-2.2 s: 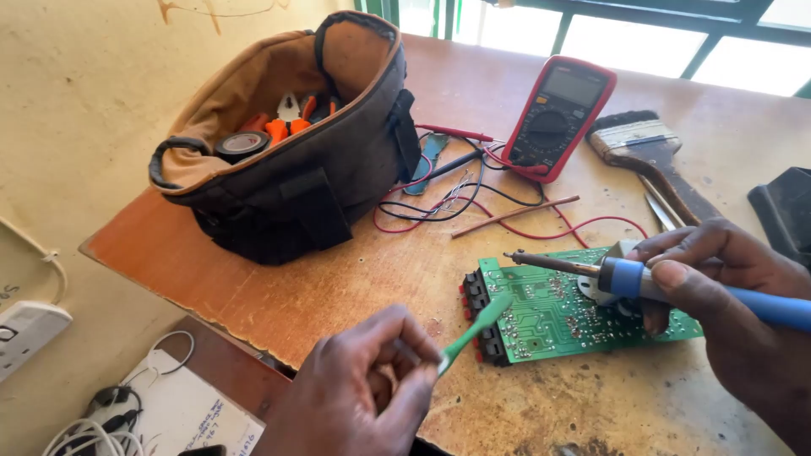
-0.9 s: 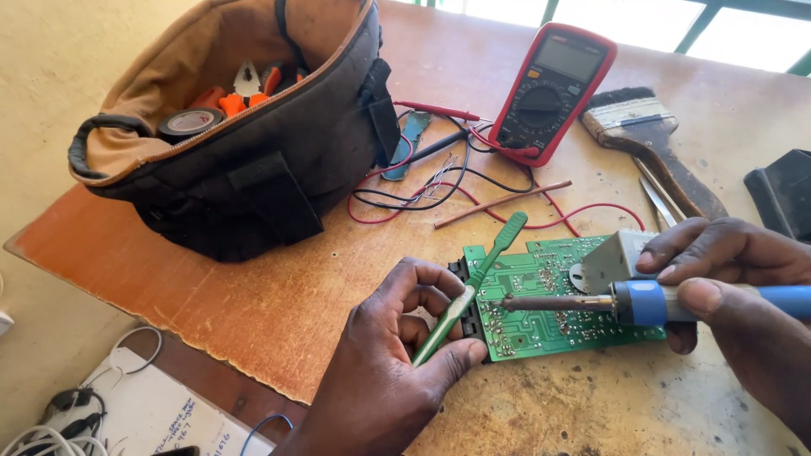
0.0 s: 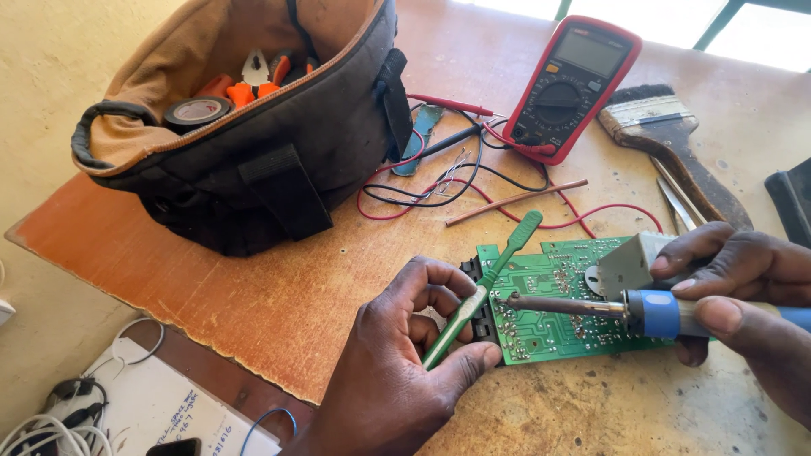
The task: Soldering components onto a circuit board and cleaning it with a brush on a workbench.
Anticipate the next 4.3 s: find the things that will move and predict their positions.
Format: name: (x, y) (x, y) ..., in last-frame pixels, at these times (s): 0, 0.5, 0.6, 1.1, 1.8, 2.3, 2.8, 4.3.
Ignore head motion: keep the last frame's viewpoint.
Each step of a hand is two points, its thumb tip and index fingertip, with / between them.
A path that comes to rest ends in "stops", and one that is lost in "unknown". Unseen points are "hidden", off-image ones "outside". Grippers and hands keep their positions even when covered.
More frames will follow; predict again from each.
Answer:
green toothbrush: (482, 290) (482, 289) (482, 289) (487, 305) (438, 334) (434, 298) (474, 287) (439, 350)
blue-handled soldering iron: (678, 315) (685, 312) (683, 314) (672, 313) (716, 302) (689, 316) (694, 321) (676, 306)
left hand: (498, 351)/(478, 306) (498, 349)/(478, 306) (497, 349)/(479, 308) (466, 328)/(473, 336) (404, 359)/(416, 366) (411, 330)/(418, 326) (460, 324)/(463, 303) (405, 384)/(425, 379)
right hand: (704, 308)/(684, 298) (714, 299)/(695, 295) (710, 303)/(692, 296) (705, 307)/(681, 301) (754, 285)/(707, 268) (731, 305)/(682, 289) (719, 309)/(693, 297) (698, 293)/(692, 314)

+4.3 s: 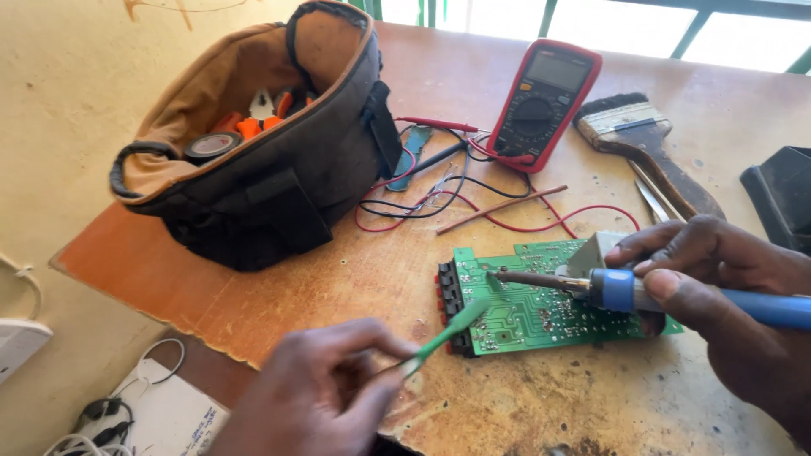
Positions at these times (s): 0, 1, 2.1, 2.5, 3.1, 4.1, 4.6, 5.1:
green toothbrush: (431, 346) (462, 315) (395, 379) (338, 339) (444, 282) (440, 282) (447, 288) (447, 289)
blue-handled soldering iron: (640, 293) (629, 309) (644, 297) (636, 301) (643, 309) (648, 312) (662, 313) (678, 325)
left hand: (401, 377)/(419, 373) (448, 335)/(461, 297) (372, 409)/(351, 417) (318, 354)/(310, 368) (456, 330)/(463, 277) (432, 305)/(442, 322) (440, 312)/(452, 326) (438, 308)/(447, 328)
right hand: (656, 279)/(655, 299) (641, 297)/(645, 308) (642, 275)/(648, 298) (640, 282)/(638, 294) (661, 289)/(644, 290) (678, 297)/(658, 292) (695, 292)/(668, 288) (709, 328)/(692, 297)

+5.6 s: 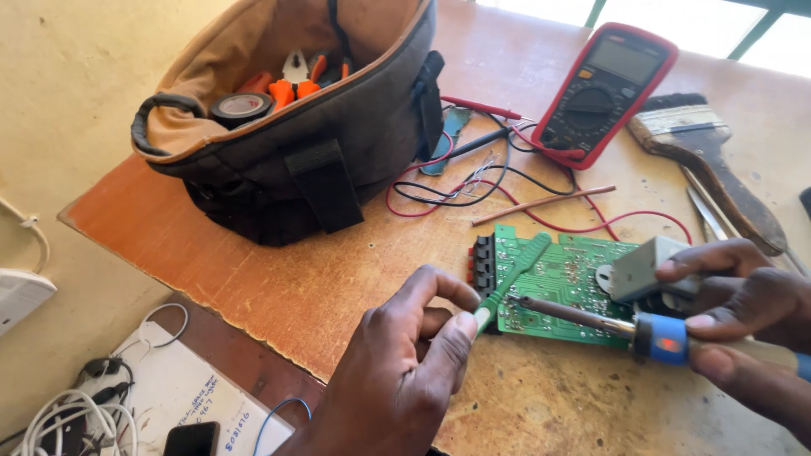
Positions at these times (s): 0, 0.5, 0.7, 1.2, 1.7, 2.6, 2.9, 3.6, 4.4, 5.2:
green toothbrush: (492, 301) (489, 315) (466, 355) (386, 339) (339, 300) (463, 256) (465, 257) (481, 306) (399, 377) (427, 315)
blue-handled soldering iron: (686, 343) (695, 344) (709, 323) (693, 323) (689, 306) (679, 296) (678, 312) (682, 322) (690, 320) (679, 338)
green circuit board: (587, 288) (597, 293) (595, 309) (585, 310) (583, 306) (588, 289) (587, 287) (585, 291) (579, 312) (574, 314)
left hand: (471, 315)/(480, 319) (469, 337)/(466, 349) (442, 374)/(435, 381) (364, 368)/(353, 382) (352, 346)/(352, 312) (487, 312)/(491, 303) (487, 311)/(486, 308) (462, 323)/(444, 348) (378, 397)/(353, 413) (409, 328)/(426, 305)
right hand: (704, 355)/(700, 338) (687, 346)/(690, 340) (713, 311)/(721, 330) (682, 313)/(695, 320) (711, 312)/(688, 281) (711, 294)/(679, 279) (702, 321)/(678, 294) (688, 325)/(676, 312) (677, 320)/(676, 310) (709, 335)/(677, 322)

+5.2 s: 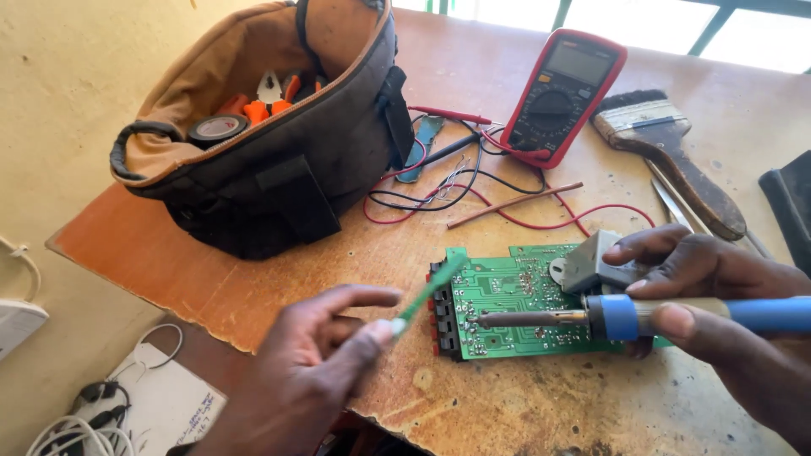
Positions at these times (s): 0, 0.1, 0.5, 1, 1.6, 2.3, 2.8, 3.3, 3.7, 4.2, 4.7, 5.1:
green toothbrush: (408, 313) (451, 313) (442, 304) (451, 314) (436, 307) (365, 367) (304, 346) (378, 335) (425, 334) (340, 379) (290, 334) (345, 342)
blue-handled soldering iron: (645, 318) (647, 317) (643, 320) (640, 324) (638, 328) (652, 295) (644, 318) (631, 327) (633, 327) (645, 317) (642, 340) (633, 340)
left hand: (390, 325)/(408, 303) (435, 320)/(455, 294) (423, 316)/(445, 288) (435, 326)/(456, 287) (419, 317)/(422, 312) (347, 382)/(330, 401) (282, 365)/(268, 386) (359, 354)/(344, 366) (405, 349)/(385, 367) (319, 396)/(298, 416) (271, 356)/(246, 381) (323, 356)/(304, 382)
right hand: (669, 313)/(644, 304) (667, 315)/(647, 304) (665, 317)/(641, 308) (655, 323)/(639, 313) (647, 328)/(639, 318) (678, 297)/(660, 284) (669, 321)/(647, 300) (653, 326)/(639, 308) (653, 324)/(639, 315) (679, 308)/(657, 297) (673, 341)/(639, 314) (665, 342)/(636, 317)

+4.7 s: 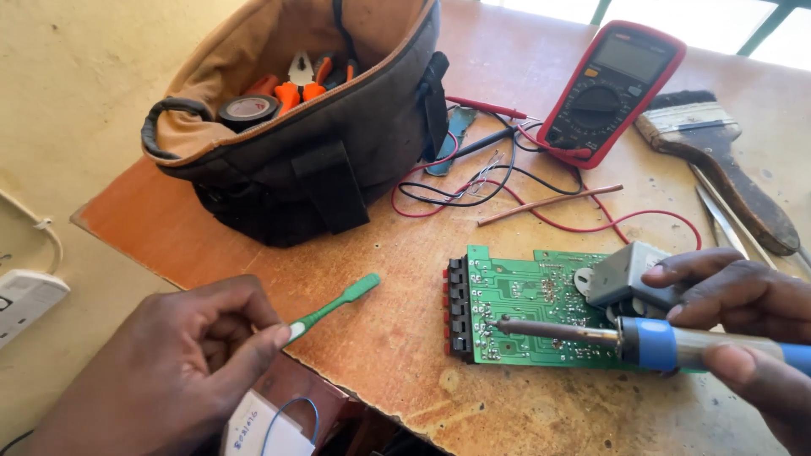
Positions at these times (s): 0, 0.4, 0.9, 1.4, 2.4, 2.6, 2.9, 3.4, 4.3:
green toothbrush: (308, 320) (364, 332) (429, 326) (442, 338) (313, 346) (331, 353) (342, 352) (410, 332) (424, 351)
blue-handled soldering iron: (678, 347) (667, 346) (663, 348) (662, 350) (660, 348) (655, 350) stops
left hand: (288, 342)/(263, 366) (341, 345)/(322, 370) (408, 339)/(389, 359) (420, 354)/(397, 379) (285, 363)/(273, 386) (310, 367)/(293, 390) (315, 367)/(303, 386) (390, 345)/(370, 363) (399, 368)/(390, 381)
right hand: (714, 351)/(674, 320) (705, 351)/(671, 323) (686, 357)/(661, 333) (687, 357)/(662, 338) (699, 355)/(662, 333) (695, 355)/(658, 331) (691, 354)/(661, 334) (680, 356)/(660, 335) (682, 351)/(657, 341)

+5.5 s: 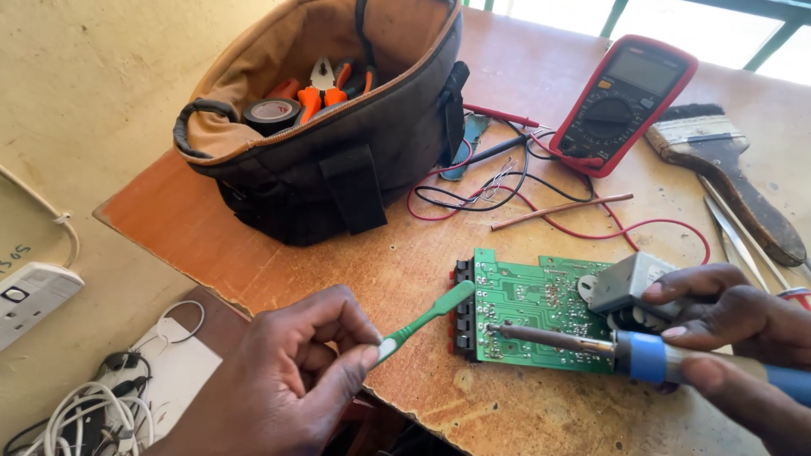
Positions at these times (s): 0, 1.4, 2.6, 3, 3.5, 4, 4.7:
green toothbrush: (399, 336) (416, 329) (511, 264) (518, 287) (521, 287) (436, 334) (341, 344)
blue-handled soldering iron: (670, 362) (675, 369) (699, 330) (695, 333) (698, 335) (714, 338) (684, 342)
green circuit board: (573, 312) (569, 313) (612, 292) (611, 294) (618, 293) (599, 300) (589, 299)
left hand: (377, 354)/(367, 366) (398, 349)/(390, 353) (506, 274)/(520, 253) (499, 302)/(499, 305) (503, 306)/(501, 313) (410, 348)/(401, 358) (321, 365)/(313, 367)
right hand: (692, 367)/(673, 349) (719, 371)/(685, 351) (720, 331)/(711, 319) (715, 337)/(703, 329) (708, 334)/(701, 333) (716, 333)/(711, 333) (709, 346)/(685, 334)

